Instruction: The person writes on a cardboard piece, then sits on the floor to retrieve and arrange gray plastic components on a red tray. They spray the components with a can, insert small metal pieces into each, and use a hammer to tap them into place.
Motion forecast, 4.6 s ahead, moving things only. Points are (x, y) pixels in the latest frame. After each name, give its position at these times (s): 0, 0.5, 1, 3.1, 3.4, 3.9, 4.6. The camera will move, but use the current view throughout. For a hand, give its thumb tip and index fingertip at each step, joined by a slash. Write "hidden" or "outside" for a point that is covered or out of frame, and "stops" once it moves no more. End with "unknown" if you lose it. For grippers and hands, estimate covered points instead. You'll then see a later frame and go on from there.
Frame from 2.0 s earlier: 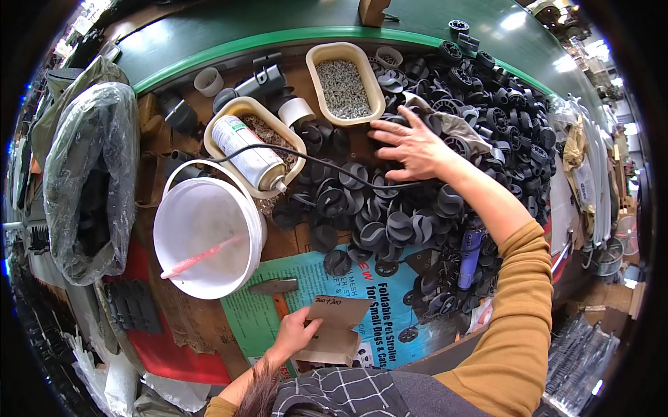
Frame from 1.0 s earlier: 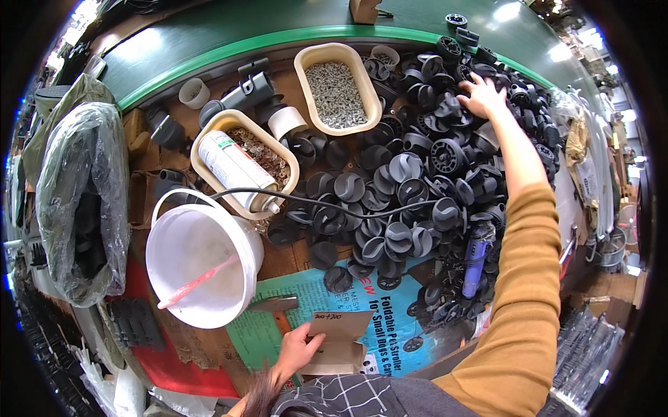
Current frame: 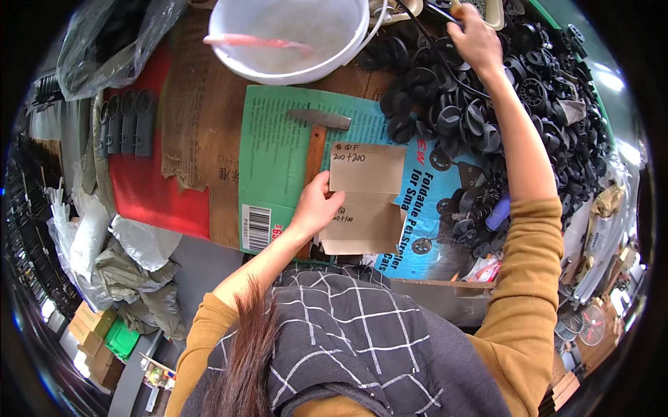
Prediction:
black marker pen: (443, 13) (364, 270) (410, 316) (393, 195) (393, 196) (370, 248) (368, 245)
left hand: (343, 192)/(341, 177) (335, 269)/(338, 237) (262, 266)/(253, 268) (322, 180)/(310, 185) stops
right hand: (457, 28)/(459, 20) (333, 270)/(345, 261) (412, 292)/(412, 291) (388, 165)/(387, 180) (389, 166)/(388, 181) (361, 222)/(371, 231) (360, 221)/(365, 234)

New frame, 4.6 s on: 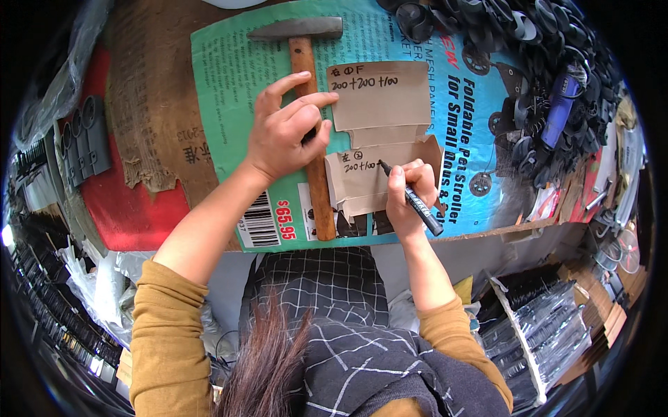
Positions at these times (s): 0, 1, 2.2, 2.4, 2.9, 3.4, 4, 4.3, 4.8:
black marker pen: (413, 199) (420, 203) (386, 238) (373, 287) (383, 64) hidden hidden hidden hidden
right hand: (393, 169)/(406, 185) (403, 170)/(411, 186) (368, 214)/(382, 232) (352, 259)/(366, 270) (422, 65)/(413, 50) unknown

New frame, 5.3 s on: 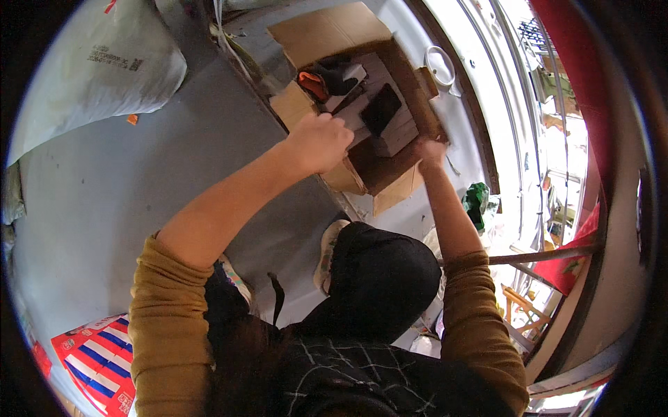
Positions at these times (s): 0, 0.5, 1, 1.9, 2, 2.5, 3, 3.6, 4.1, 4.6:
stack of small white boxes: hidden hidden (397, 139) (398, 153) (403, 160) (367, 184) (347, 172) (257, 149) (262, 155) (265, 150)
left hand: (340, 152)/(333, 143) (388, 159)/(386, 159) (379, 147)/(370, 154) (379, 148)/(372, 153) (386, 153)/(377, 156) (347, 192)/(346, 171) (305, 176)/(324, 164) (211, 180)/(243, 154) (211, 184)/(245, 154) (207, 183)/(244, 148)
right hand: (415, 139)/(416, 136) (415, 122)/(413, 117) (415, 119)/(413, 112) (412, 124)/(414, 124) (411, 122)/(415, 122) (394, 139)/(407, 124) (388, 159)/(398, 139) (352, 139)/(351, 142) (350, 132)/(347, 134) (383, 149)/(382, 149)

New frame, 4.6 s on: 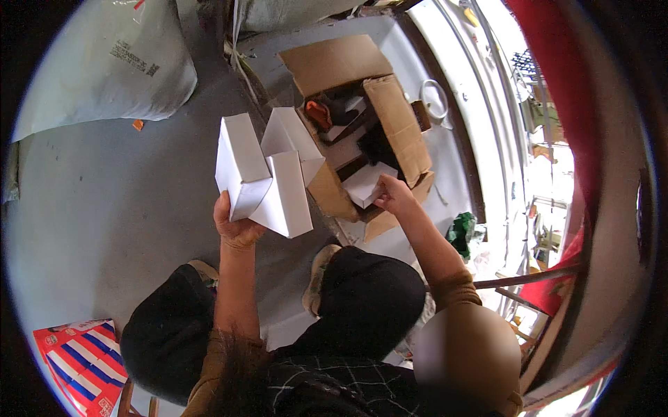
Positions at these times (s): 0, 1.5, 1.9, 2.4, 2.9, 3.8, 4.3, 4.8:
stack of small white boxes: (266, 172) hidden (604, 111) (621, 108) stops
right hand: (376, 179)/(375, 178) (628, 143)/(620, 127) (618, 119)/(605, 145) unknown

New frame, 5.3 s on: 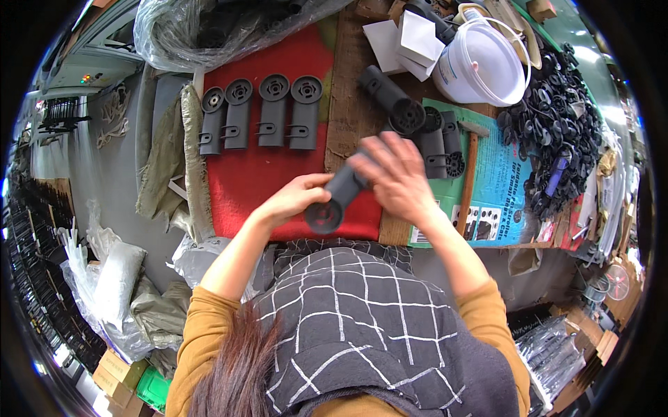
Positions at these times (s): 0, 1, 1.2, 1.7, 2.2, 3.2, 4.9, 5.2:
red, white and blue striped bag: hidden hidden hidden hidden hidden (277, 355) (279, 295) (267, 295)
gray plastic component: (336, 198) (227, 193) (227, 195) (213, 190) stops
gray plastic component: hidden (304, 212) (257, 190) (244, 192) stops
gray plastic component: (391, 99) (391, 99) (391, 99) (391, 99) (322, 187) (315, 280) hidden hidden
left hand: (325, 190)/(338, 178) (230, 198)/(220, 184) (231, 199)/(220, 184) (222, 196)/(204, 182) (322, 199)/(320, 190) (312, 300)/(305, 284) (303, 292)/(295, 289) (297, 295)/(292, 291)
right hand: (385, 185)/(372, 152) (308, 217)/(296, 208) (281, 212)/(259, 200) (337, 175)/(340, 154) (316, 235)/(319, 209) (297, 246)/(300, 245) (345, 301)/(348, 297) (378, 238)/(380, 232)

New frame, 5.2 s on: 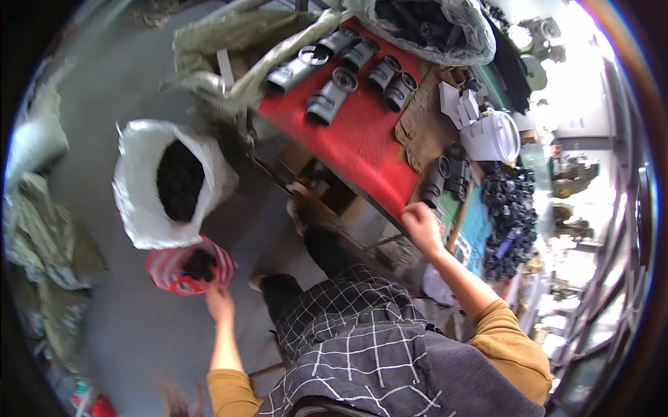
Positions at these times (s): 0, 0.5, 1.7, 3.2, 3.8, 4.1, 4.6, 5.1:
red, white and blue striped bag: (189, 267) (281, 227) hidden hidden hidden hidden hidden hidden
gray plastic component: (435, 181) (435, 179) (378, 88) stops
gray plastic component: (456, 172) (456, 172) (415, 102) (421, 101) stops
gray plastic component: (466, 179) (466, 179) (466, 179) (424, 127) (443, 111) stops
gray plastic component: hidden hidden hidden hidden hidden (413, 23) (418, 90) (390, 169)
gray plastic component: hidden hidden hidden hidden (409, 41) (435, 51) (447, 137) (428, 205)
gray plastic component: hidden hidden hidden hidden hidden hidden (427, 132) (421, 155)
left hand: (223, 288)/(217, 282) (304, 90)/(278, 56) (389, 112)/(390, 83) (382, 134)/(403, 106) (419, 20)/(388, 10) (429, 41)/(415, 30) (429, 118)/(419, 89) (381, 172)/(382, 143)
right hand: (404, 215)/(405, 211) (409, 197)/(436, 191) (409, 115)/(399, 118) (421, 141)/(422, 136) (418, 34)/(416, 50) (439, 40)/(430, 53) (445, 129)/(440, 132) (438, 204)/(432, 197)

